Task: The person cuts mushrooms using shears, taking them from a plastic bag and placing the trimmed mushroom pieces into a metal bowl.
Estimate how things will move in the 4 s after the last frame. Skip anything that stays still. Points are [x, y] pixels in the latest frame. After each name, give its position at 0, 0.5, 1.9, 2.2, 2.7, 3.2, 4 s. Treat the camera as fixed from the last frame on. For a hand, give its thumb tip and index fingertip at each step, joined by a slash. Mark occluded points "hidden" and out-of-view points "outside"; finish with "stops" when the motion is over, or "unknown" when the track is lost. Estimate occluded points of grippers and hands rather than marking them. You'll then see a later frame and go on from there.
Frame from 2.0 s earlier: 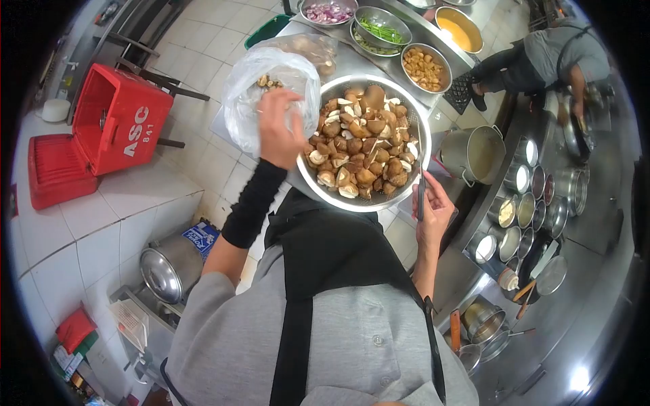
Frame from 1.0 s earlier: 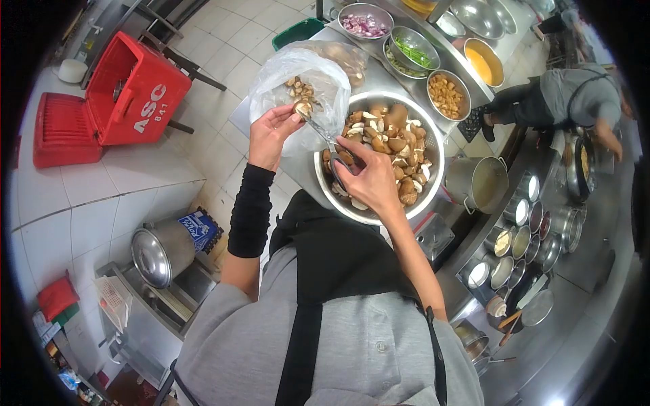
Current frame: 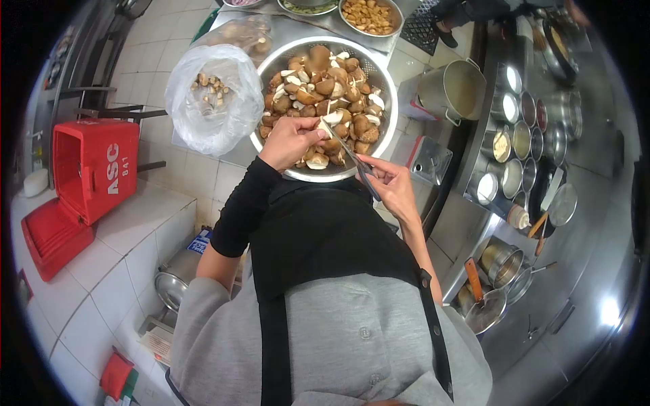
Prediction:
kitchen shears: [355, 161] [390, 154] [304, 130] [249, 125] [235, 123] [249, 125] [340, 144]
shiitake mushroom: hidden hidden [216, 96] [205, 108] [205, 112] [201, 121] [288, 112]
left hand: [322, 131]/[325, 129] [352, 148]/[354, 131] [207, 105]/[208, 87] [205, 117]/[205, 100] [201, 124]/[206, 114] [197, 125]/[202, 115] [291, 121]/[290, 102]
right hand: [363, 176]/[359, 156] [389, 166]/[391, 149] [319, 153]/[315, 124] [269, 145]/[260, 120] [253, 140]/[245, 117] [267, 144]/[262, 121] [349, 159]/[345, 137]

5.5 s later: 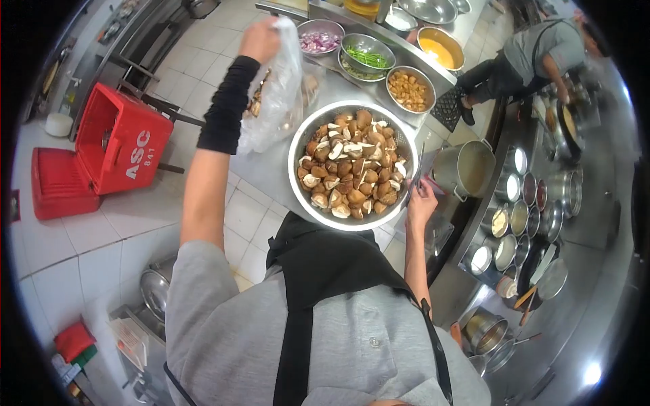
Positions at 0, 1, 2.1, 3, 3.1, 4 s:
kitchen shears: [419, 173] [340, 149] [291, 123] [305, 145] [299, 143] [288, 155]
translucent plastic bag: [272, 91] [266, 108] [266, 119] stops
shiitake mushroom: hidden hidden hidden [273, 122] [273, 124] [259, 139]
left hand: [274, 32]/[278, 24] [255, 134]/[263, 129] [280, 111]/[268, 104] [271, 127]/[264, 112] [274, 132]/[266, 118] [254, 141]/[258, 137]
right hand: [410, 181]/[417, 178] [346, 168]/[347, 139] [313, 143]/[308, 118] [318, 168]/[320, 145] [313, 163]/[312, 140] [299, 168]/[299, 151]

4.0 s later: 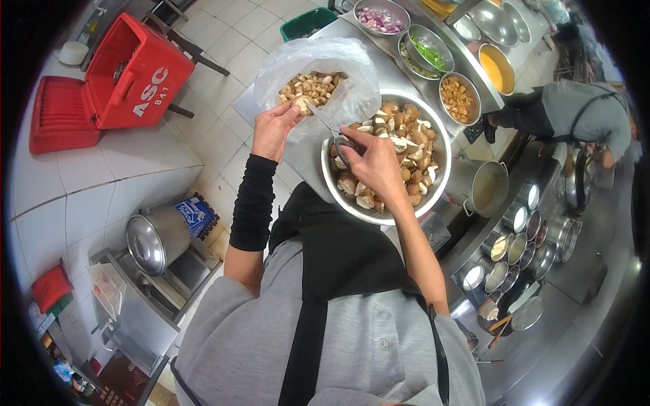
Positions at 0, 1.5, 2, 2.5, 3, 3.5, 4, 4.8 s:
kitchen shears: [334, 133] [427, 212] [382, 174] [352, 149] [336, 134] [339, 135] [348, 127] [361, 152]
shiitake mushroom: hidden hidden hidden [309, 98] [305, 105] [299, 111] [292, 112] [305, 110]
left hand: [297, 106]/[300, 102] [351, 157]/[352, 147] [297, 110]/[293, 102] [300, 96]/[305, 89] [299, 106]/[306, 101] [291, 107]/[299, 104] [288, 113]/[289, 106] [299, 112]/[299, 102]
right hand: [345, 151]/[346, 132] [424, 226]/[431, 209] [386, 198]/[391, 177] [356, 165]/[361, 143] [344, 158]/[349, 134] [348, 154]/[349, 133] [354, 150]/[359, 129] [362, 176]/[367, 153]

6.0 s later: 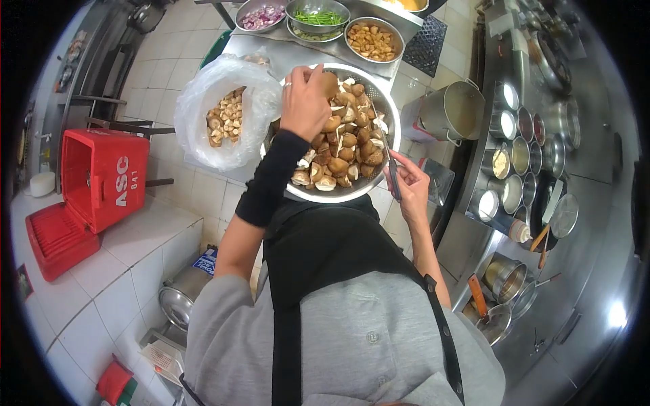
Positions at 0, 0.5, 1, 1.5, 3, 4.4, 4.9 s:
kitchen shears: [390, 162] [411, 165] [398, 168] [407, 160] [254, 148] [350, 162] [382, 156]
shiitake mushroom: hidden hidden hidden hidden [223, 131] [302, 138] hidden
left hand: [322, 86]/[320, 65] [350, 148]/[351, 110] [364, 176]/[378, 161] [367, 180]/[380, 157] [213, 136]/[216, 128] [300, 145]/[298, 127] [237, 123]/[241, 112]
right hand: [386, 170]/[389, 152] [407, 166]/[411, 160] [398, 163]/[396, 161] [407, 166]/[406, 160] [271, 169]/[266, 144] [356, 177]/[353, 157] [380, 168]/[382, 148]

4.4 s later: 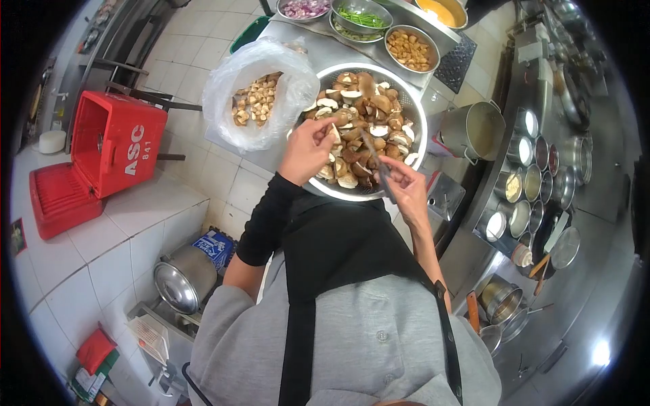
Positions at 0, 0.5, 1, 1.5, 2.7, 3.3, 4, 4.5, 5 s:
kitchen shears: [378, 163] [409, 162] [354, 141] [321, 139] [313, 130] [360, 153] [418, 155] [368, 151] [374, 150]
shiitake mushroom: hidden hidden hidden [244, 99] [246, 117] [334, 124] hidden hidden hidden
left hand: [332, 138]/[332, 120] [270, 107]/[276, 96] [255, 117]/[246, 112] [254, 105]/[253, 92] [245, 118]/[245, 106] [330, 129]/[338, 126] [370, 123]/[369, 88] [259, 116]/[260, 105] [265, 116]/[258, 105]
right hand: [382, 178]/[381, 159] [407, 173]/[411, 154] [364, 163]/[366, 140] [329, 156]/[330, 132] [316, 150]/[315, 133] [369, 170]/[366, 154] [420, 168]/[426, 149] [377, 177]/[385, 157] [425, 184]/[425, 180]

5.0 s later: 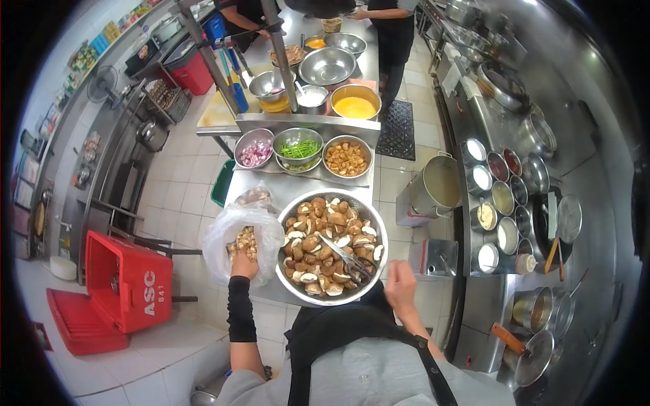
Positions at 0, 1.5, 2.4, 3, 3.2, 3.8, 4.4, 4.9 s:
kitchen shears: [345, 258] [345, 258] [345, 258] [347, 255] [347, 252] [373, 248] [369, 244] [367, 239]
translucent plastic bag: [243, 241] [243, 241] [243, 241] [244, 244] [244, 239] [246, 235] [214, 239] [217, 236]
left hand: [254, 257]/[246, 248] [253, 257]/[241, 242] [252, 253]/[247, 237] [228, 267]/[223, 247] [240, 253]/[240, 237] [248, 211]/[255, 213] [210, 225]/[204, 210] [198, 222]/[204, 209]
right hand: [391, 267]/[391, 263] [475, 333]/[473, 337] [416, 322]/[415, 323] [359, 272]/[359, 262] [355, 273]/[358, 263] [374, 264]/[377, 258] [369, 256]/[371, 250] [366, 249]/[368, 242]

